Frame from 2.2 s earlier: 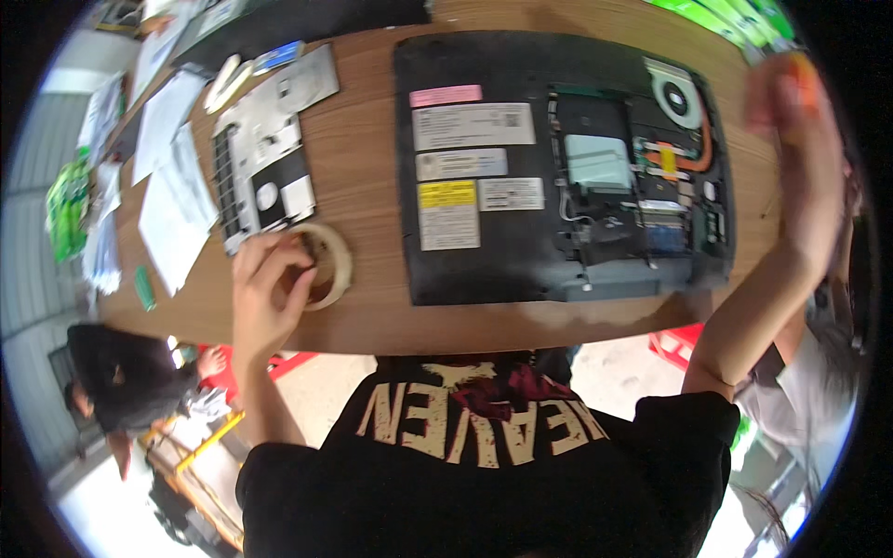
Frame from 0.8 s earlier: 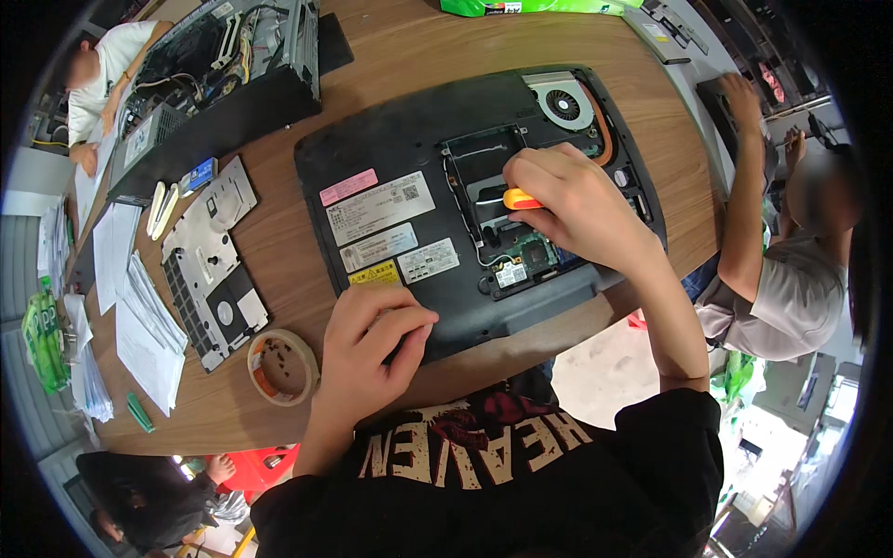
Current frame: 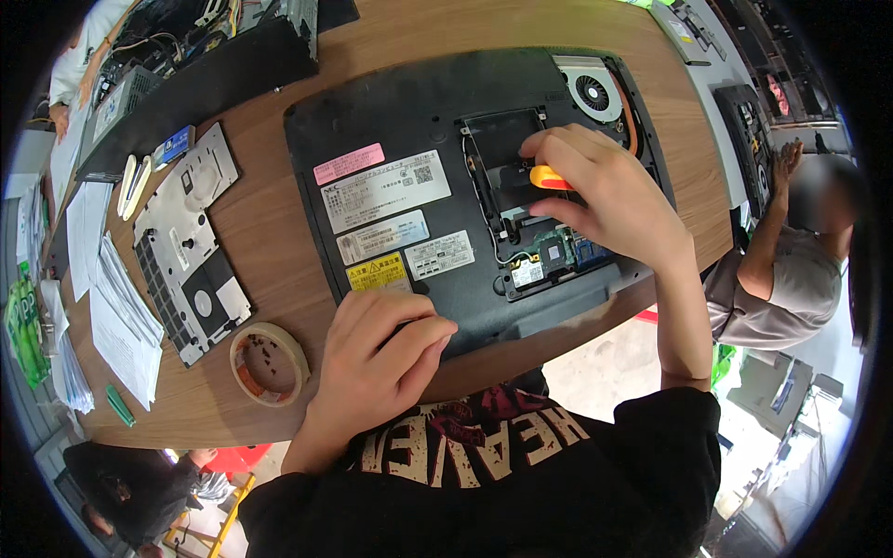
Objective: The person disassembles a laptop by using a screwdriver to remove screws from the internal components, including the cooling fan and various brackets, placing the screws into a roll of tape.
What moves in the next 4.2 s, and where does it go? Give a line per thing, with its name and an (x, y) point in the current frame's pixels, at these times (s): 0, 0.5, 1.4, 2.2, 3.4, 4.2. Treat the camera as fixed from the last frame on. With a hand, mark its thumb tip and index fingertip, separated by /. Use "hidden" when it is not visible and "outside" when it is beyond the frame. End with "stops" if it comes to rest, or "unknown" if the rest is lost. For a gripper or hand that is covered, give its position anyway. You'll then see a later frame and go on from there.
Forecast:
yellow and red screwdriver: (544, 177) (527, 191) (653, 307) (660, 321) stops
left hand: (435, 338)/(444, 326) (437, 340)/(446, 326) (473, 295)/(502, 237) (502, 164)/(537, 114) (500, 151)/(539, 120) (509, 108)/(529, 103)
right hand: (546, 203)/(548, 164) (527, 208)/(524, 173) (702, 285)/(685, 286) (700, 286)/(682, 298) stops

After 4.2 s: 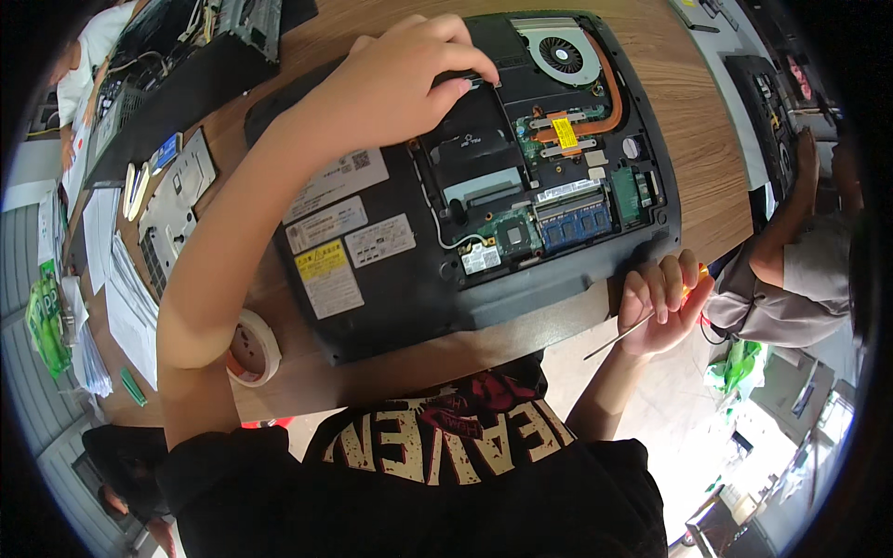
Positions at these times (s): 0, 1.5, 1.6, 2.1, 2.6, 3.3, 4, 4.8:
yellow and red screwdriver: (659, 310) (610, 296) (611, 295) (610, 295) (613, 300) (449, 341) (471, 326) (566, 286)
small black screw: hidden hidden hidden hidden hidden (327, 374) (350, 373) (403, 324)
left hand: (459, 81)/(483, 72) (247, 349)/(243, 343) (247, 347)/(242, 343) (244, 353)/(240, 345) (247, 349)/(242, 343) (313, 383)/(302, 374) (331, 380)/(327, 376) (367, 338)/(371, 325)
right hand: (713, 274)/(690, 289) (699, 241)/(634, 253) (698, 240)/(634, 253) (688, 240)/(633, 255) (692, 243)/(637, 261) (454, 340)/(514, 241) (475, 324)/(534, 249) (583, 290)/(614, 237)

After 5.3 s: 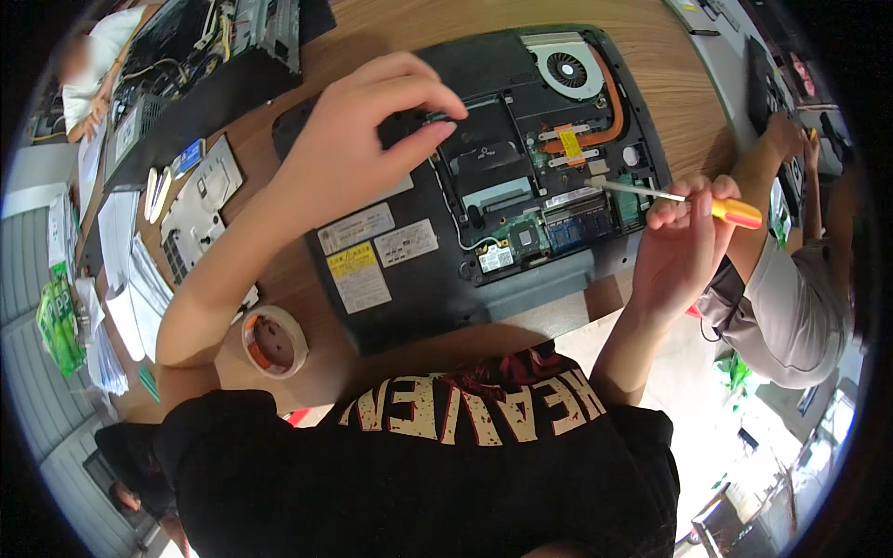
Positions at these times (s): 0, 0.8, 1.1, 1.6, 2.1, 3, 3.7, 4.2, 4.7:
yellow and red screwdriver: (684, 199) (651, 96) (645, 95) (644, 101) (649, 96) (649, 100) (658, 97) (671, 111) (671, 112)
black hard drive bracket: (481, 156) (478, 152) (483, 154) (479, 154) (478, 148) (480, 154) (520, 150) (509, 171) (509, 172)
small black screw: (480, 232) (543, 120) (541, 116) (533, 129) (535, 123) (536, 126) (543, 117) (549, 124) (547, 126)
left hand: (439, 130)/(454, 116) (517, 104)/(524, 36) (516, 108)/(521, 39) (509, 103)/(522, 36) (501, 107)/(521, 39) (504, 110)/(523, 46) (479, 166)/(521, 124) (478, 217)/(520, 171) (474, 219)/(520, 174)
right hand: (705, 203)/(714, 183) (676, 84)/(676, 70) (671, 81)/(668, 64) (671, 87)/(664, 65) (678, 89)/(669, 69) (680, 92)/(668, 75) (691, 94)/(680, 68) (700, 108)/(695, 86) (703, 112)/(694, 88)

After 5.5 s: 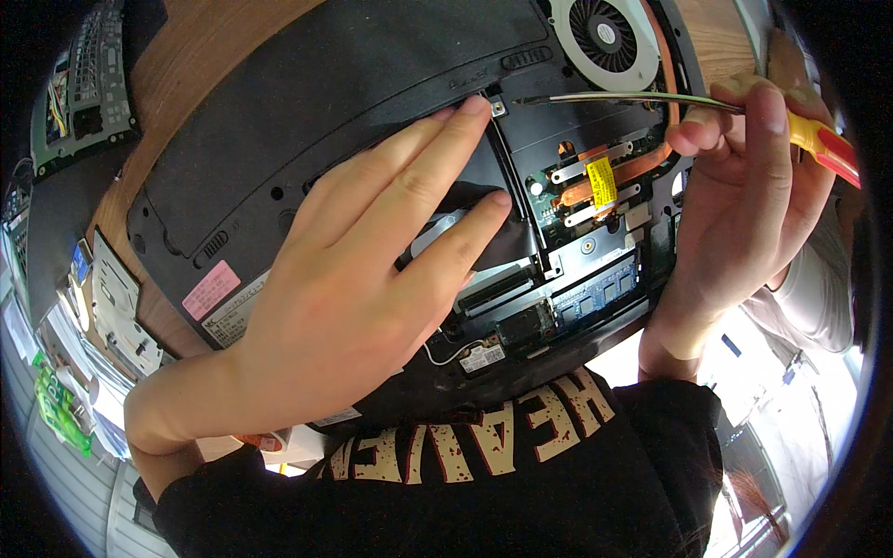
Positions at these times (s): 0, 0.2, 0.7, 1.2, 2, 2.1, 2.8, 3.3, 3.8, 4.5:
yellow and red screwdriver: (728, 107) (726, 105) (725, 108) (721, 102) (734, 147) (737, 154) (726, 122) (546, 12) outside outside
black hard drive bracket: (469, 190) (468, 190) (471, 189) (472, 191) (474, 193) (475, 193) (464, 163) (431, 164) (434, 166) (440, 176)
small black screw: (518, 102) (516, 101) (509, 109) (510, 106) (509, 110) (511, 111) (494, 99) hidden hidden hidden
right hand: (778, 130)/(770, 91) (777, 128)/(769, 92) (770, 127)/(764, 91) (764, 122)/(759, 88) (773, 163)/(788, 114) (767, 172)/(785, 124) (700, 102)/(697, 73) (493, 32)/outside outside outside

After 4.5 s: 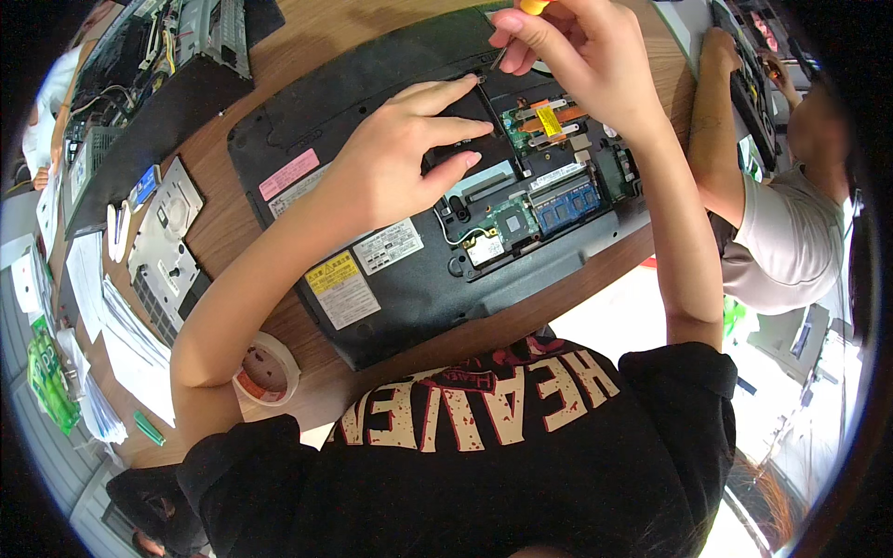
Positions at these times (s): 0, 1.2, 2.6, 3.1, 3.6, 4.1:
yellow and red screwdriver: (523, 17) (576, 17) (585, 31) (584, 23) (591, 22) (521, 29)
right hand: (498, 21)/(514, 19) (561, 12)/(561, 8) (512, 53)/(521, 46) (520, 48)/(530, 38) (525, 46)/(536, 39) (504, 68)/(497, 52)

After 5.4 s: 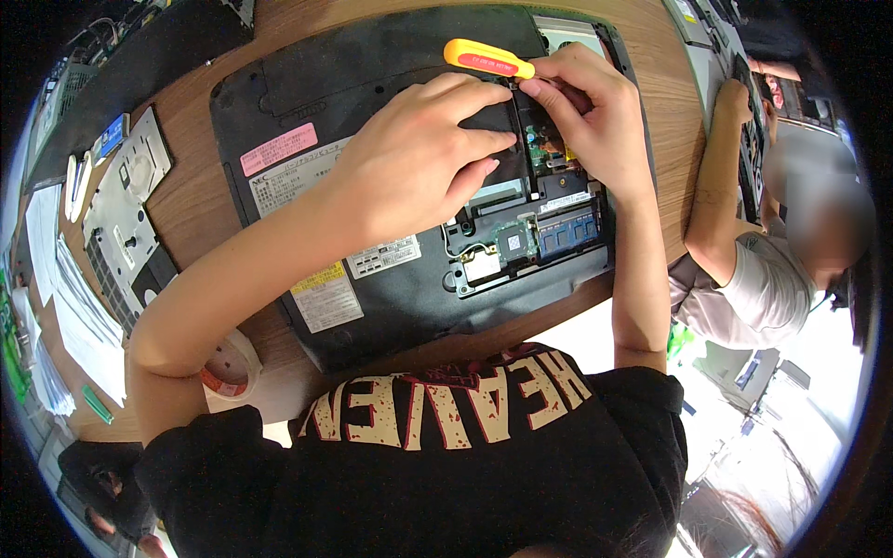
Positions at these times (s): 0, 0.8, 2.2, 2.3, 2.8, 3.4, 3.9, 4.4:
yellow and red screwdriver: (519, 68) (471, 69) (462, 59) (471, 59) (514, 30) (626, 58) (597, 70) (677, 103)
left hand: (487, 165)/(509, 142) (479, 161)/(508, 141) (475, 152)/(502, 133) (476, 154)/(503, 135) (475, 154)/(503, 136) (468, 149)/(475, 142) (457, 140)/(457, 138) (462, 136)/(464, 133)
right hand: (527, 82)/(529, 71) (519, 92)/(516, 79) (497, 78)/(506, 82) (498, 76)/(517, 81) (529, 64)/(548, 73) (568, 67)/(582, 56) (544, 74)/(566, 69) (631, 84)/(651, 82)

